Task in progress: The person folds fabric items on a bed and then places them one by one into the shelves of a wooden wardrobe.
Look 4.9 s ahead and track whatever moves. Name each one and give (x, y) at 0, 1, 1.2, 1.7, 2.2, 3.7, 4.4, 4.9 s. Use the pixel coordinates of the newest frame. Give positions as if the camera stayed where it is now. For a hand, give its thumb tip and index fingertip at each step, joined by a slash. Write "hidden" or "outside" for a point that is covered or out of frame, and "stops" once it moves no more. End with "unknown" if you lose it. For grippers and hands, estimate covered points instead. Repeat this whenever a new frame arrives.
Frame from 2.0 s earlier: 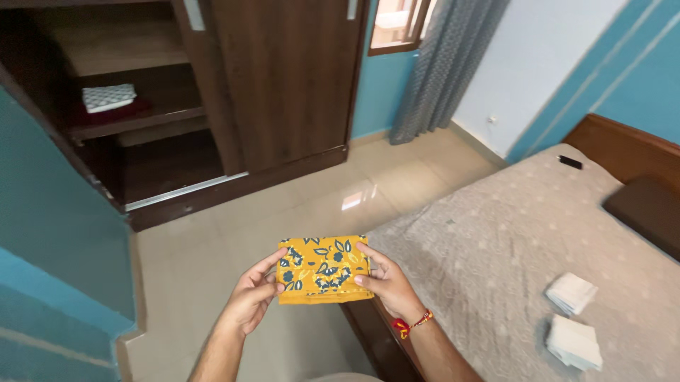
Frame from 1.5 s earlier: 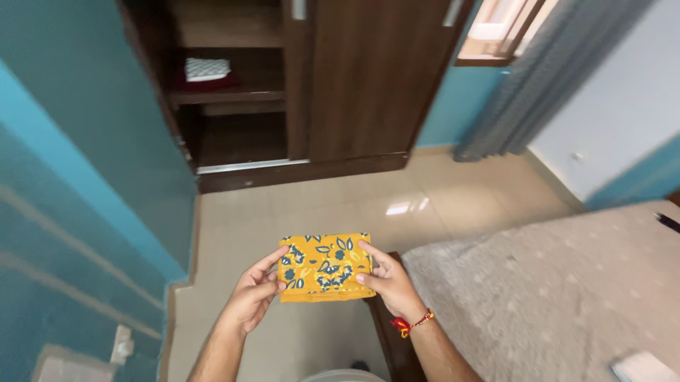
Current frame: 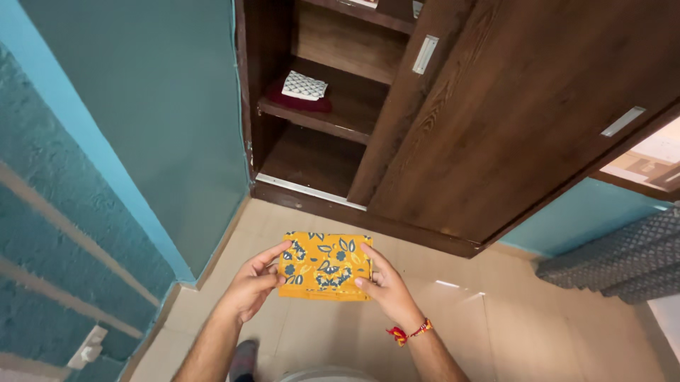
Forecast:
folded yellow floral cloth: (325, 265) (254, 179) (257, 168) (289, 133) (312, 120) (298, 98) (319, 80) (315, 82)
left hand: (282, 282)/(291, 245) (217, 188)/(232, 161) (221, 179)/(233, 154) (256, 148)/(264, 125) (283, 133)/(287, 113) (276, 107)/(284, 96) (296, 93)/(301, 78) (298, 84)/(303, 75)
right hand: (357, 281)/(361, 245) (279, 197)/(292, 171) (283, 186)/(294, 161) (310, 145)/(316, 124) (333, 133)/(336, 114) (312, 109)/(321, 95) (334, 90)/(337, 76) (331, 96)/(331, 84)

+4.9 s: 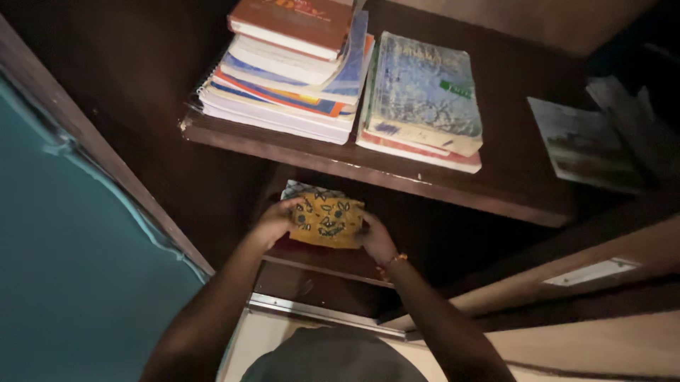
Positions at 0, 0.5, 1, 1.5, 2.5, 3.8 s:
folded yellow floral cloth: (327, 219) (321, 205) (317, 206) (312, 211) (312, 211) hidden
left hand: (299, 224)/(306, 201) (303, 201)/(307, 188) (296, 208)/(293, 190) (321, 208)/(326, 189) (428, 348)/(446, 319) outside
right hand: (355, 236)/(352, 210) (346, 225)/(345, 200) (345, 227)/(359, 206) (396, 257)/(417, 235) outside unknown

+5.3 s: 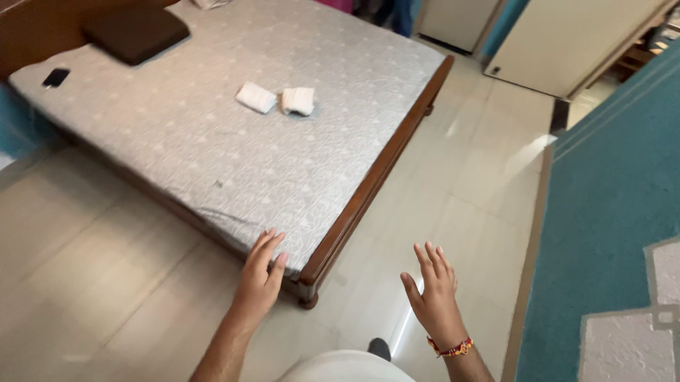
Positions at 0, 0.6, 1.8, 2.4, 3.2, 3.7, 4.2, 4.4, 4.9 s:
left hand: (284, 254)/(282, 234) (390, 191)/(387, 175) (420, 107)/(421, 98) (409, 86)/(408, 79) (437, 67)/(431, 60) (421, 69)/(413, 61) (391, 48)/(385, 40) (377, 40)/(371, 31) (347, 51)/(338, 45)
right hand: (402, 275)/(417, 246) (496, 227)/(514, 203) (526, 167)/(549, 157) (503, 136)/(523, 128) (531, 84)/(541, 72) (511, 73)/(516, 60) (486, 57)/(491, 44) (464, 53)/(470, 35) (426, 41)/(426, 27)

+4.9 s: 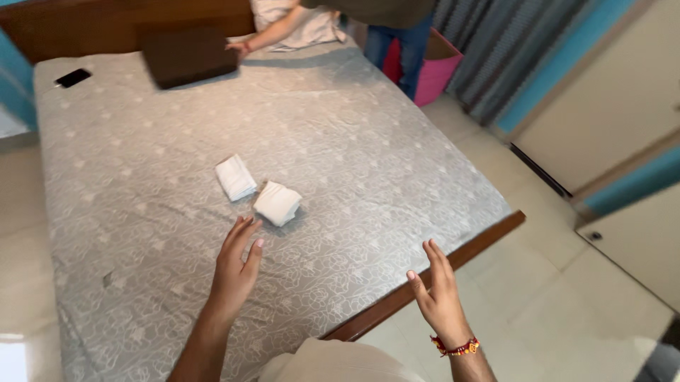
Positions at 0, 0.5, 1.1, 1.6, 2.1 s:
left hand: (261, 241)/(260, 222) (275, 216)/(266, 197) (284, 212)/(270, 196) (253, 197)/(245, 188) (264, 217)/(257, 213)
right hand: (410, 271)/(426, 243) (399, 209)/(405, 182) (381, 185)/(380, 159) (338, 179)/(337, 162) (304, 206)/(306, 196)

